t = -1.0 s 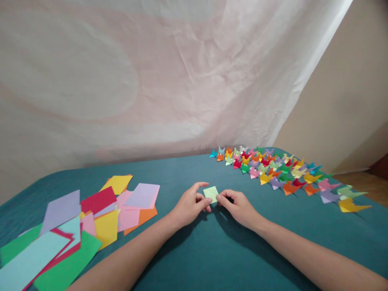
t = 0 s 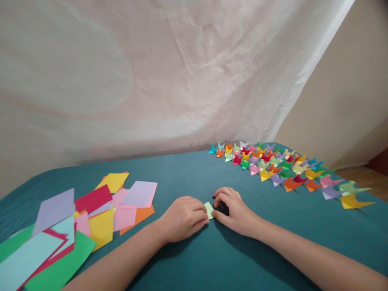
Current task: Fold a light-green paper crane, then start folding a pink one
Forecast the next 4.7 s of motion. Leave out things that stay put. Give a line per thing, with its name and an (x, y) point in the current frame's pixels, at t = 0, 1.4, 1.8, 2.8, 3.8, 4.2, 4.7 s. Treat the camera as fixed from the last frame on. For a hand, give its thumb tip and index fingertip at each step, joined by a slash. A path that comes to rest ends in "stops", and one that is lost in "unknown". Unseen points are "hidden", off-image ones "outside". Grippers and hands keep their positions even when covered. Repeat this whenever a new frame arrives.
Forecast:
left hand: (209, 221)/(207, 222) (205, 215)/(209, 219) (205, 213)/(208, 218) (205, 211)/(207, 215) (204, 211)/(207, 215) (204, 211)/(207, 216) (213, 224)/(218, 217)
right hand: (216, 212)/(216, 208) (217, 213)/(213, 214) stops

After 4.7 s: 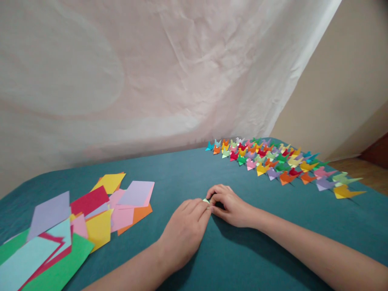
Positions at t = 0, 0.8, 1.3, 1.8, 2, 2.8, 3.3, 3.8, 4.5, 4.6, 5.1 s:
light-green folded paper: (206, 203) (205, 204) (204, 204) (204, 204) (203, 203) (203, 204) (203, 205) (204, 206) (204, 211) stops
left hand: (210, 219)/(216, 212) (220, 246)/(212, 211) (220, 246)/(211, 212) (219, 247)/(210, 212) (219, 247)/(210, 211) (218, 245)/(208, 213) (217, 243)/(208, 214) (213, 239)/(208, 213) (200, 218)/(205, 217) (200, 217)/(205, 215) (199, 216)/(202, 219)
right hand: (212, 208)/(213, 211) (214, 207)/(213, 209) (217, 207)/(209, 209) (221, 221)/(209, 212) (221, 219)/(209, 212) (220, 216)/(207, 211) (221, 217)/(209, 212) (228, 210)/(207, 201) (226, 226)/(207, 224) (225, 226)/(207, 225) (222, 224)/(206, 223)

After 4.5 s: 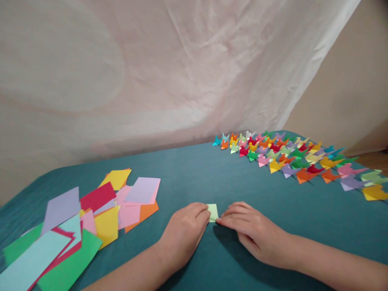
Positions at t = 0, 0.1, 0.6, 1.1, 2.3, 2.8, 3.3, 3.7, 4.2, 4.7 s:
right hand: (238, 230)/(216, 227) (236, 229)/(216, 228) (233, 226)/(215, 226) (219, 215)/(215, 217) (222, 218)/(220, 221) (219, 217)/(220, 221) (220, 217)/(218, 219) (223, 219)/(215, 214) (230, 235)/(213, 223) (228, 233)/(213, 223)

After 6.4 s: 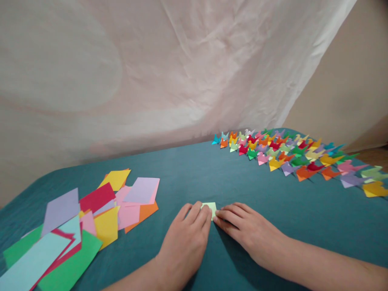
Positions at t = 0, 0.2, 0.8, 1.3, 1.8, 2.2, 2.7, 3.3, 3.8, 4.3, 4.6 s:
left hand: (207, 227)/(215, 214) (205, 229)/(213, 214) (209, 234)/(213, 215) (207, 235)/(213, 218) (205, 235)/(214, 218) (204, 234)/(213, 217) (199, 231)/(211, 216) (200, 234)/(212, 216) (201, 233)/(211, 217) stops

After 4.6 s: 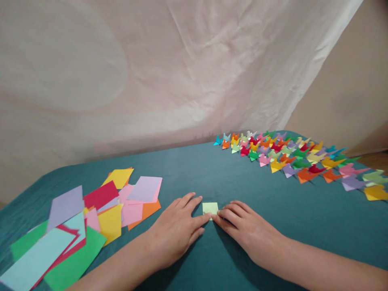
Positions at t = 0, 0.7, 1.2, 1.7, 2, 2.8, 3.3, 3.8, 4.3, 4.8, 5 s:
left hand: (203, 228)/(214, 215) (204, 226)/(211, 216) (204, 210)/(204, 213) (204, 209)/(203, 214) (203, 209)/(202, 214) (201, 207)/(200, 212) (205, 238)/(213, 218) (210, 244)/(212, 217) (207, 240)/(211, 216) stops

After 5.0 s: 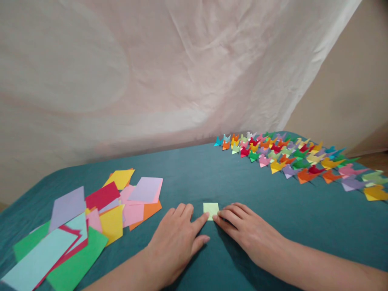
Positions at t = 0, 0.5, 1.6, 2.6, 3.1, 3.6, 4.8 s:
left hand: (207, 238)/(210, 215) (206, 238)/(209, 215) (206, 208)/(203, 213) (205, 209)/(199, 204) (205, 210)/(198, 204) (196, 227)/(210, 217) (198, 224)/(208, 214)
right hand: (227, 234)/(214, 219) (227, 234)/(213, 220) (230, 233)/(213, 220) (230, 226)/(210, 218) (233, 224)/(209, 219) (230, 224)/(207, 216) (235, 219)/(221, 226)

